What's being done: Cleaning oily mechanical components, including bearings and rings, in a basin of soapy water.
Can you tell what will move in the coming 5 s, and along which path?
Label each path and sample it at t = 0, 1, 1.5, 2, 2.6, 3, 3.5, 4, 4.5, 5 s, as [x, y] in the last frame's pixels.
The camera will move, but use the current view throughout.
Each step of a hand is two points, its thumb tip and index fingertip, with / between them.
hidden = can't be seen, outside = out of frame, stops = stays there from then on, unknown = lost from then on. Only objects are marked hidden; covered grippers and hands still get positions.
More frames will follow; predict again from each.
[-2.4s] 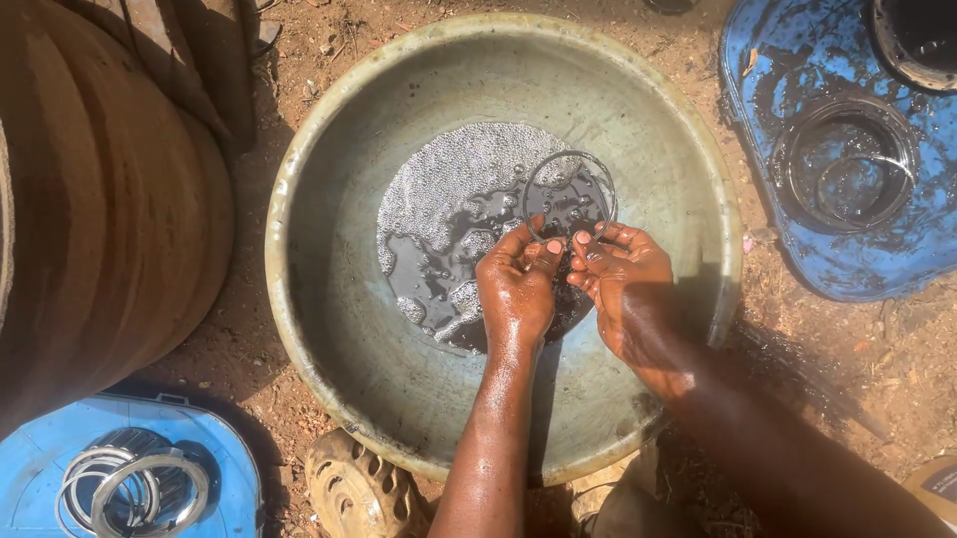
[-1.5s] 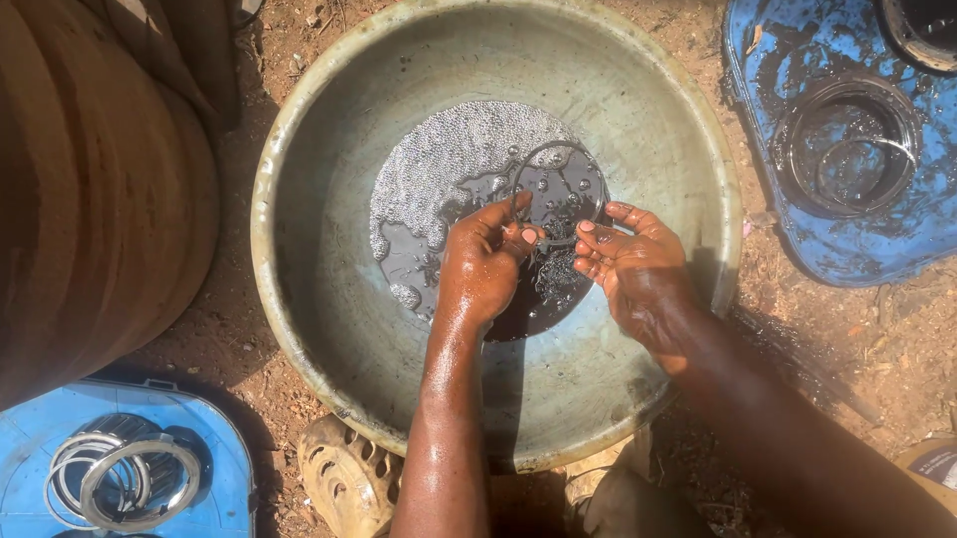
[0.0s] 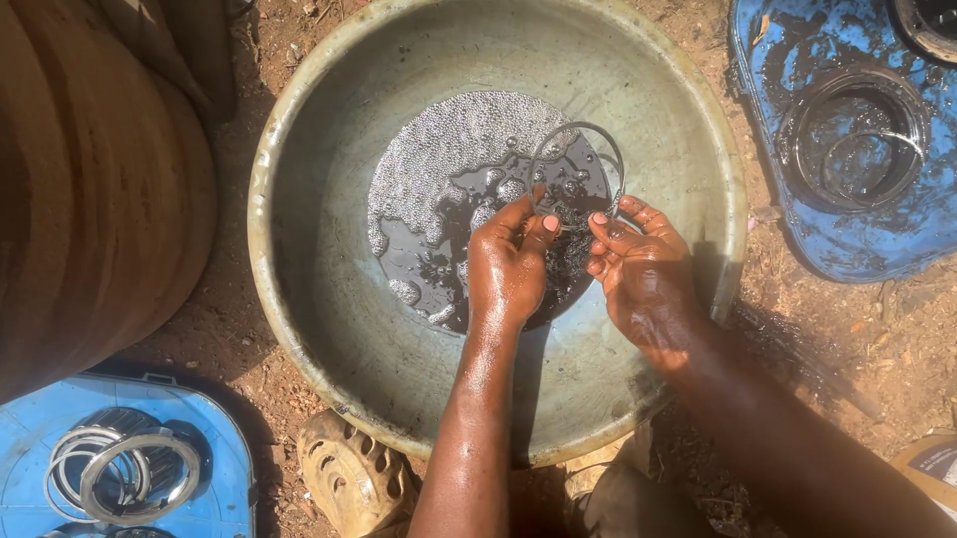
thin black rubber O-ring: [577, 175] [577, 176] [570, 184] [580, 176] [580, 174] [555, 166] [483, 135] [460, 142] [457, 142] [470, 143]
small dark scrubbing rag: [565, 262] [565, 262] [565, 262] [565, 262] [565, 262] [565, 262] [551, 249] [538, 249] [545, 259] [556, 245]
left hand: [551, 219]/[540, 189] [542, 200]/[536, 182] [551, 208]/[539, 176] [558, 212]/[539, 177] [574, 227]/[553, 190] [544, 219]/[526, 184] [479, 190]/[480, 176] [456, 190]/[463, 179] [440, 193]/[449, 178] [452, 191]/[460, 175]
right hand: [604, 222]/[619, 200] [607, 223]/[614, 202] [604, 222]/[620, 201] [610, 220]/[622, 202] [607, 221]/[619, 205] [605, 224]/[617, 205] [556, 267]/[564, 214] [544, 270]/[554, 240] [546, 247]/[563, 225] [536, 242]/[551, 241]

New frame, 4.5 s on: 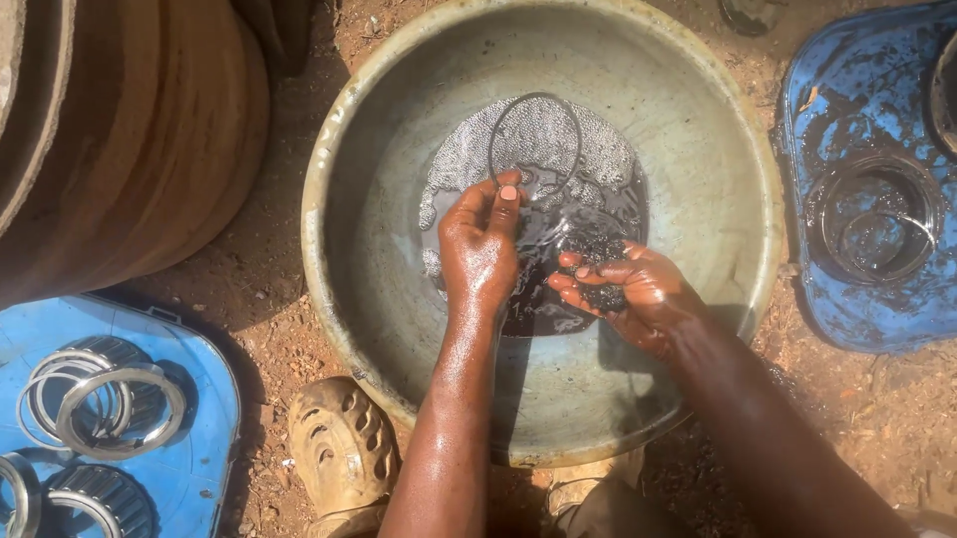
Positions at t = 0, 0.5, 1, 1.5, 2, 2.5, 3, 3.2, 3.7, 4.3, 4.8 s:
thin black rubber O-ring: [535, 146] [548, 150] [536, 145] [542, 144] [545, 143] [536, 140] [522, 127] [518, 140] [595, 125] [646, 130] [722, 166]
small dark scrubbing rag: [598, 269] [613, 258] [671, 293] [637, 292] [632, 296] [667, 304] [695, 307] [742, 305] [601, 271] [652, 228] [678, 263]
left hand: [510, 191]/[517, 179] [523, 190]/[529, 178] [518, 187]/[524, 172] [522, 187]/[526, 174] [522, 186]/[526, 173] [515, 182]/[521, 170] [514, 167]/[516, 150] [529, 169]/[526, 152] [572, 190]/[564, 171] [626, 202]/[610, 181] [658, 230]/[658, 165]
right hand: [591, 260]/[604, 244] [582, 254]/[591, 257] [666, 229]/[689, 241] [621, 269]/[609, 237] [633, 228]/[626, 261] [707, 225]/[704, 257] [753, 230]/[768, 274] [831, 251]/[807, 300] [603, 285]/[605, 259] [679, 242]/[658, 199] [692, 231]/[675, 220]

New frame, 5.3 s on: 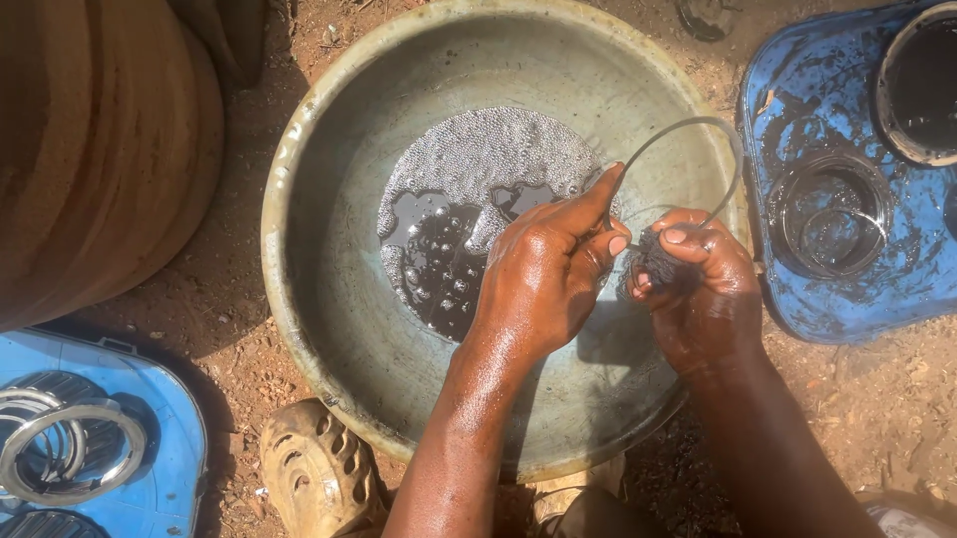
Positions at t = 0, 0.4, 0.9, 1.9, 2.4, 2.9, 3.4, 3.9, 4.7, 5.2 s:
thin black rubber O-ring: [676, 182] [671, 187] [689, 192] [668, 212] [673, 190] [670, 174] [671, 194] [579, 145] [578, 122] [573, 134]
small dark scrubbing rag: [658, 262] [660, 260] [657, 261] [668, 260] [654, 257] [654, 255] [686, 245] [704, 252] [804, 306] [676, 285]
left hand: [622, 241]/[615, 168] [626, 248]/[617, 164] [637, 237]/[625, 239] [620, 247]/[596, 255] [624, 236]/[612, 235] [638, 243]/[623, 238] [617, 239]/[594, 246] [550, 204]/[529, 226] [543, 190]/[524, 212] [544, 197]/[528, 214]
right hand: [684, 236]/[672, 226] [682, 237]/[672, 226] [676, 236]/[666, 224] [681, 241]/[678, 221] [674, 234]/[665, 219] [682, 223]/[665, 212] [704, 226]/[702, 204] [707, 243]/[702, 212] [832, 248]/[829, 297] [640, 279]/[644, 276]

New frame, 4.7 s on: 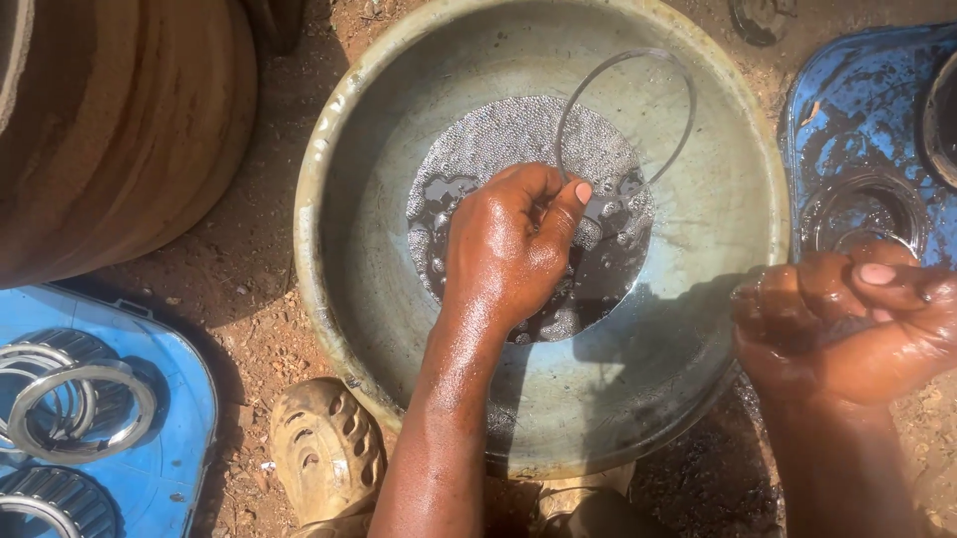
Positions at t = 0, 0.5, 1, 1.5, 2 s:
thin black rubber O-ring: [625, 123] [618, 134] [600, 161] hidden hidden
small dark scrubbing rag: [840, 326] [702, 295] [624, 277] [630, 276] hidden
left hand: [582, 190]/[559, 211] [582, 198]/[562, 213] [569, 161]/[573, 149] [78, 536]/[97, 515] [9, 464]/[22, 432]
right hand: [876, 269]/[868, 318] [663, 286]/[667, 284] [591, 275]/[599, 267] [595, 282]/[605, 270] [627, 284]/[643, 273]

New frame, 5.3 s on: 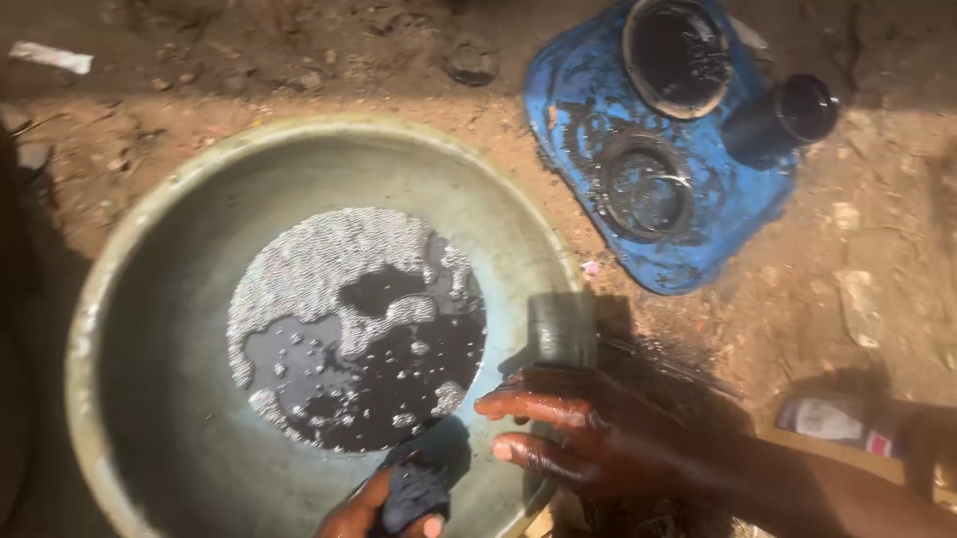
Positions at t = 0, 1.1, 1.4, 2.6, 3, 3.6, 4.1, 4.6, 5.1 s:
small dark scrubbing rag: [414, 490] [428, 422] [456, 344] [456, 344] [456, 344] [456, 344] [433, 350] [409, 358] [396, 365]
thin silver metal ring: [658, 200] [674, 198] [626, 197] hidden hidden hidden hidden hidden hidden
dark metal cylindrical sleeve: [779, 121] [779, 121] [779, 121] hidden hidden [751, 168] [300, 406] [209, 426] [147, 381]
left hand: [440, 520]/[429, 444] [441, 462]/[410, 411] [423, 442]/[382, 407] [458, 390]/[435, 375] [466, 388]/[446, 375] [483, 403]/[463, 374] [417, 421]/[254, 345] [350, 450]/[324, 318] [353, 445]/[274, 314]
right hand: [509, 440]/[488, 403] [657, 249]/[659, 226] [644, 248]/[636, 228] unknown

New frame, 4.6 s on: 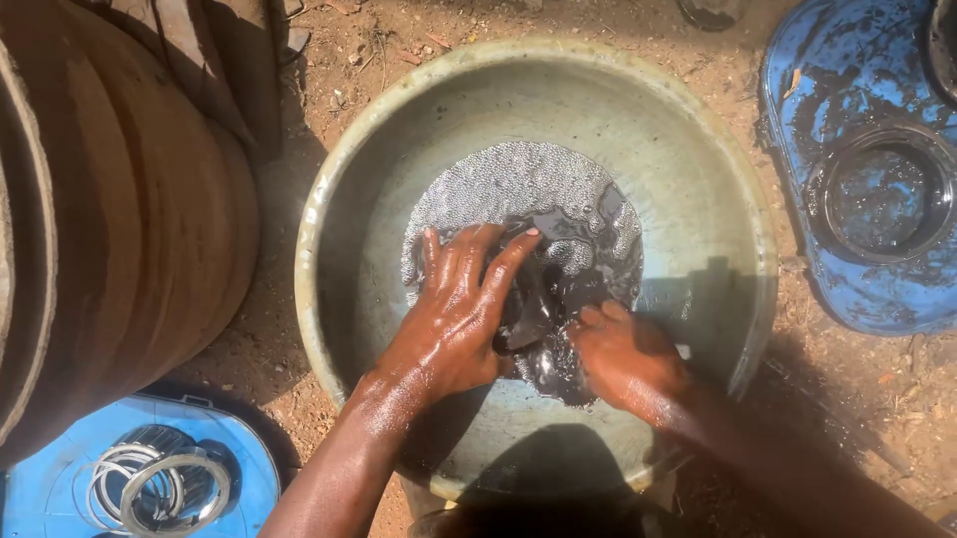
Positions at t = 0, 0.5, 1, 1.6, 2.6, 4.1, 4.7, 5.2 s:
small dark scrubbing rag: [586, 299] [567, 301] [537, 298] hidden [560, 261] hidden [601, 281] [560, 331]
dark metal cylindrical sleeve: [523, 299] [493, 264] [516, 257] [489, 256] [543, 276] [553, 324] [542, 322] [539, 312]
left hand: [507, 359]/[528, 235] [510, 356]/[482, 218] [534, 347]/[490, 221] [516, 326]/[478, 194] [524, 337]/[513, 202] [504, 379]/[532, 261] [505, 395]/[519, 262] [529, 383]/[485, 281]
right hand: [598, 382]/[573, 301] [554, 328]/[579, 297] [549, 337]/[533, 299] [601, 260]/[580, 221] [556, 263]/[558, 242] [571, 266]/[555, 260] [621, 293]/[606, 267] [547, 363]/[564, 310]

